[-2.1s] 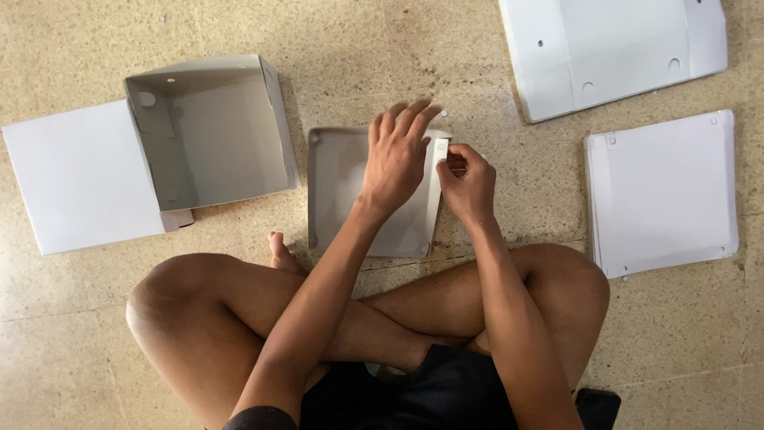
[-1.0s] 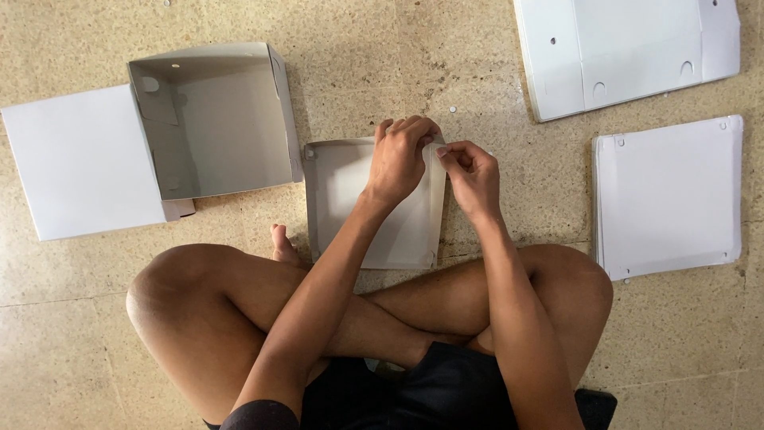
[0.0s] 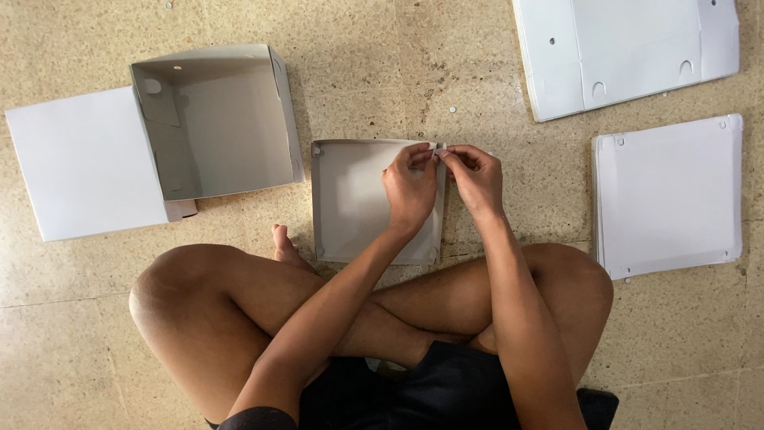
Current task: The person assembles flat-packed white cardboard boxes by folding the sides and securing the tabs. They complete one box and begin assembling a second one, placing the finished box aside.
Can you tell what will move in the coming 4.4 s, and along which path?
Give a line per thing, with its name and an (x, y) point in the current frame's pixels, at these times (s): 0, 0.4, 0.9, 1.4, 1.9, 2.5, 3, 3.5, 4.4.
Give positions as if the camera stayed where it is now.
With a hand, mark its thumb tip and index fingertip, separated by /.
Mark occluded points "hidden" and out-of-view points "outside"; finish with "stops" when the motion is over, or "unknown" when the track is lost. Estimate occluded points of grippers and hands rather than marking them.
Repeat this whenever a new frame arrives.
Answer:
shallow white cardboard lid: (377, 202) (380, 202) (371, 204) (372, 207) (373, 180) (427, 129) (437, 127) (428, 128) (416, 143)
left hand: (435, 160)/(430, 150) (430, 153)/(440, 149) (426, 159)/(432, 152) (430, 157)/(432, 155) (448, 179)/(453, 179) (459, 189)/(465, 168) (378, 203)/(344, 143) (376, 187)/(365, 151) (362, 183)/(320, 145)
right hand: (442, 150)/(443, 150) (443, 153)/(441, 152) (433, 164)/(440, 156) (444, 170)/(429, 159) (463, 180)/(447, 165) (486, 190)/(483, 187) (468, 201)/(466, 198) (457, 201)/(478, 171) (458, 207)/(467, 202)

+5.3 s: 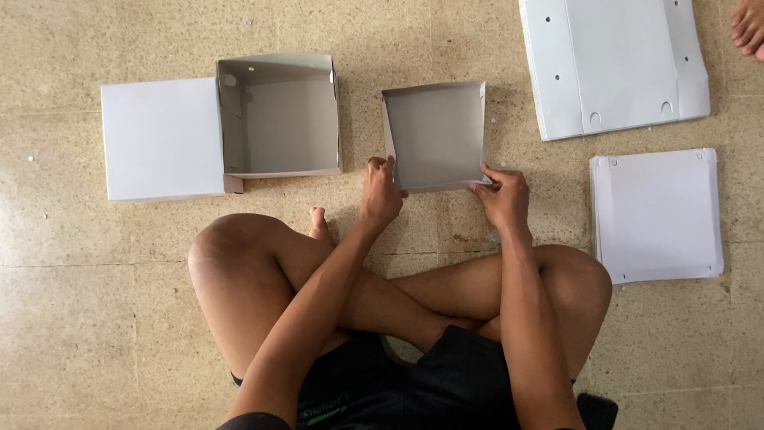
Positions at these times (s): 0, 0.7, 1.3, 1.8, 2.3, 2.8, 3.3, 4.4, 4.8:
shallow white cardboard lid: (434, 136) (434, 132) (434, 133) (446, 145) (465, 140) (485, 124) (414, 84) (421, 143) (414, 140)
deep white cardboard box base: (279, 116) (279, 116) (279, 116) (279, 116) (315, 127) (363, 157) (390, 146) (408, 195) (410, 187)
left hand: (406, 197)/(391, 160) (411, 216)/(385, 158) (402, 189)/(389, 161) (412, 197)/(394, 163) (373, 179)/(370, 169) (374, 178)/(308, 122) (376, 221)/(323, 151) (379, 196)/(356, 141) (393, 217)/(374, 155)
right hand: (468, 188)/(482, 164) (471, 194)/(495, 156) (471, 185)/(481, 165) (496, 173)/(492, 180) (511, 178)/(514, 175) (528, 172)/(544, 156) (465, 126)/(471, 98) (423, 215)/(455, 177) (428, 225)/(489, 170)

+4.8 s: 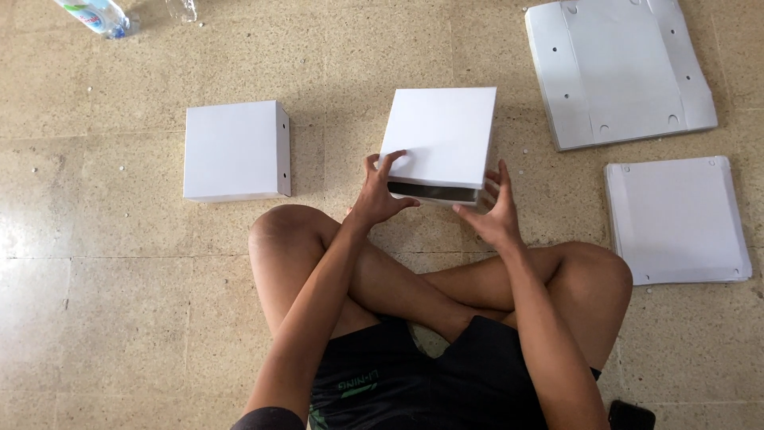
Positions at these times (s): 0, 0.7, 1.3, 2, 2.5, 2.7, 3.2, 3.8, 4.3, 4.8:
shallow white cardboard lid: (439, 136) (417, 123) (426, 119) (414, 130) (402, 88) (397, 80) (428, 119) (419, 163) (410, 141) (398, 138)
deep white cardboard box base: (436, 179) (446, 140) (457, 130) (449, 134) (441, 138) (437, 128) (458, 157) (441, 198) (423, 191) (415, 190)
left hand: (421, 206)/(404, 152) (422, 187)/(426, 153) (423, 180)/(420, 145) (389, 174)/(385, 129) (419, 166)/(377, 132) (416, 162)/(368, 129) (370, 153)/(400, 145) (429, 156)/(424, 128) (414, 147)/(420, 115) (403, 156)/(405, 129)
right hand: (452, 208)/(505, 161) (433, 200)/(442, 172) (438, 188)/(448, 169) (424, 201)/(441, 174) (410, 225)/(398, 210) (412, 217)/(464, 170) (451, 195)/(506, 145) (464, 188)/(484, 152) (440, 169)/(435, 147) (415, 165)/(415, 148)

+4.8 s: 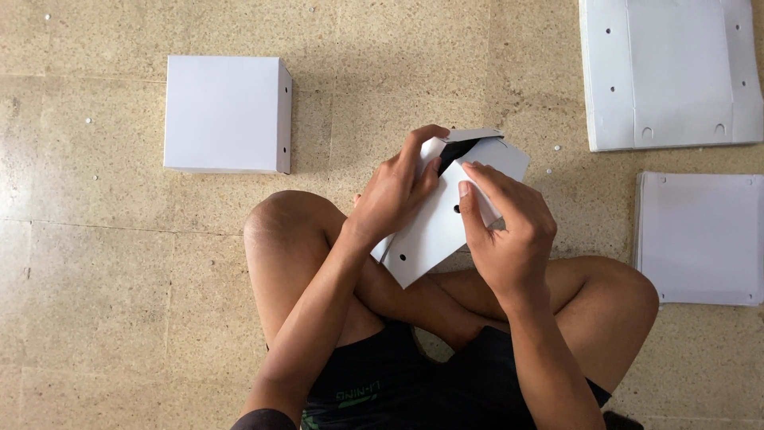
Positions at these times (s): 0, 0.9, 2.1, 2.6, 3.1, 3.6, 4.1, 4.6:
shallow white cardboard lid: (439, 143) (462, 139) (502, 127) (457, 142) (379, 102) outside outside outside
deep white cardboard box base: (451, 209) (467, 190) (513, 157) (458, 154) (381, 115) (360, 14) (364, 3) outside
closed white cardboard box: (227, 113) (227, 113) (227, 113) (227, 113) (230, 107) (256, 2) outside outside
left hand: (438, 162)/(445, 130) (452, 228)/(436, 144) (482, 229)/(468, 170) (441, 212)/(455, 172) (251, 141)/(188, 136) (269, 21)/(213, 17) (271, 6)/(218, 3) (401, 137)/(395, 117)
right hand: (461, 185)/(464, 164) (509, 194)/(514, 167) (532, 216)/(564, 156) (488, 169)/(513, 150) (419, 128)/(455, 105) (411, 7)/outside outside (576, 135)/(632, 116)

